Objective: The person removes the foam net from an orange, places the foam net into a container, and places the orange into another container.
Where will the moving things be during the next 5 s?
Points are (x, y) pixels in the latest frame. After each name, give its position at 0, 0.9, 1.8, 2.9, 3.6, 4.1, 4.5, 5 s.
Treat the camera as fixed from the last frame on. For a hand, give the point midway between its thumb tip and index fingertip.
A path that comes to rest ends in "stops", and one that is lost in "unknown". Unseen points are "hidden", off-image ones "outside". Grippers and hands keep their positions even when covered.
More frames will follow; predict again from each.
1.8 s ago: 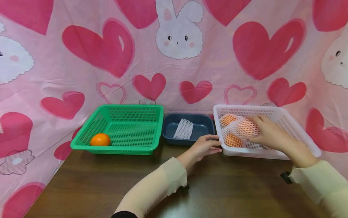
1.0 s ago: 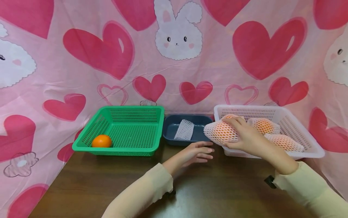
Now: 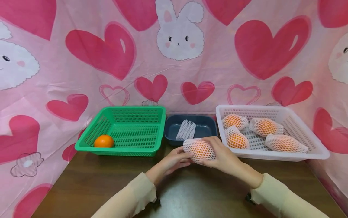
orange: (202, 150) (195, 159) (197, 166) (196, 165) (198, 168) (192, 166) stops
white foam net: (199, 150) (193, 158) (197, 164) (196, 166) (198, 168) (192, 165) stops
left hand: (193, 152) (186, 155) (191, 158) (190, 155) (195, 160) (190, 155) (191, 159) (188, 157)
right hand: (201, 152) (194, 160) (194, 157) (196, 156) (197, 162) (193, 157) (194, 162) (193, 160)

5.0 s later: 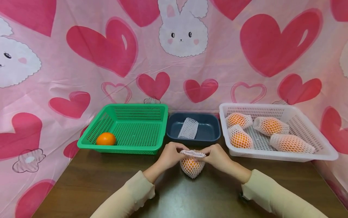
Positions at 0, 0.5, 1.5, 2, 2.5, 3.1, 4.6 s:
orange: (192, 164) (192, 162) (188, 162) (186, 162) (183, 162) (181, 161) hidden
white foam net: (192, 163) (192, 160) (188, 159) (188, 158) (184, 158) (184, 154) (199, 121)
left hand: (190, 156) (192, 155) (186, 152) (188, 158) (184, 156) (182, 154) unknown
right hand: (195, 159) (194, 154) (192, 155) (192, 160) (189, 161) (189, 156) (205, 119)

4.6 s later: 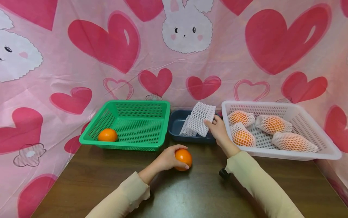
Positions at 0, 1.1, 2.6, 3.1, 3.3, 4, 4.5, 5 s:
orange: hidden (183, 160) (183, 158) (180, 154) (177, 152) (161, 145) (149, 137) (140, 131)
right hand: (207, 117) (209, 118) (201, 121) (193, 123) (188, 124) (172, 135) (165, 137) (164, 137)

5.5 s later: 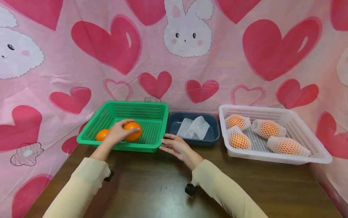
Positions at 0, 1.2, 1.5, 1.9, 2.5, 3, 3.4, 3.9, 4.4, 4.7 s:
orange: (132, 131) (128, 137) (128, 137) (125, 137) stops
left hand: (135, 125) (129, 131) (127, 132) (125, 132) (126, 133) (127, 134) (128, 131) (131, 123) (146, 124) (156, 129)
right hand: (163, 138) (162, 138) (163, 139) (163, 139) (163, 139) (164, 138) (167, 135) (171, 136) (190, 135) (207, 132)

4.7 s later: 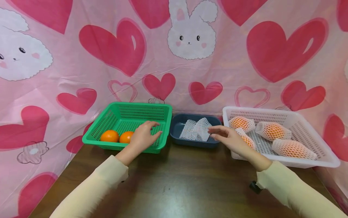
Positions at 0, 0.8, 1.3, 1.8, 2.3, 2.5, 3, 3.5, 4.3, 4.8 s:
orange: (245, 142) (245, 142) (245, 142) (245, 142) (242, 142) (242, 142) (243, 141) (246, 139) (245, 134) (244, 133)
white foam net: (245, 139) (245, 139) (245, 139) (245, 139) (241, 140) (241, 140) (241, 138) (244, 137) (244, 133) (242, 131)
left hand: (160, 130) (187, 132) (209, 136) (227, 142) (233, 142) (233, 142) (233, 142) (231, 142) (229, 142) (221, 138)
right hand: (211, 133) (249, 127) (249, 132) (245, 135) (241, 138) (241, 140) (242, 139) (245, 138) (245, 133) (240, 132)

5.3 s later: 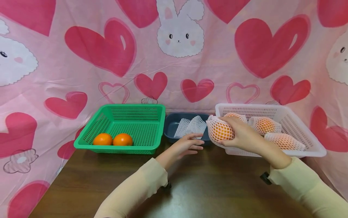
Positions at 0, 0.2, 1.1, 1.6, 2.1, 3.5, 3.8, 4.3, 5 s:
orange: (222, 132) (216, 134) (195, 154) (189, 157) (188, 160) (184, 164) stops
white foam net: (220, 131) (215, 133) (194, 153) (189, 156) (188, 158) (184, 161) (184, 162) (183, 161) (182, 158)
left hand: (203, 139) (200, 142) (185, 152) (185, 151) (186, 154) (186, 157) (184, 157) (183, 157) (180, 156)
right hand: (220, 131) (214, 133) (194, 152) (189, 155) (188, 156) (187, 156) (187, 164) (186, 158) (185, 161)

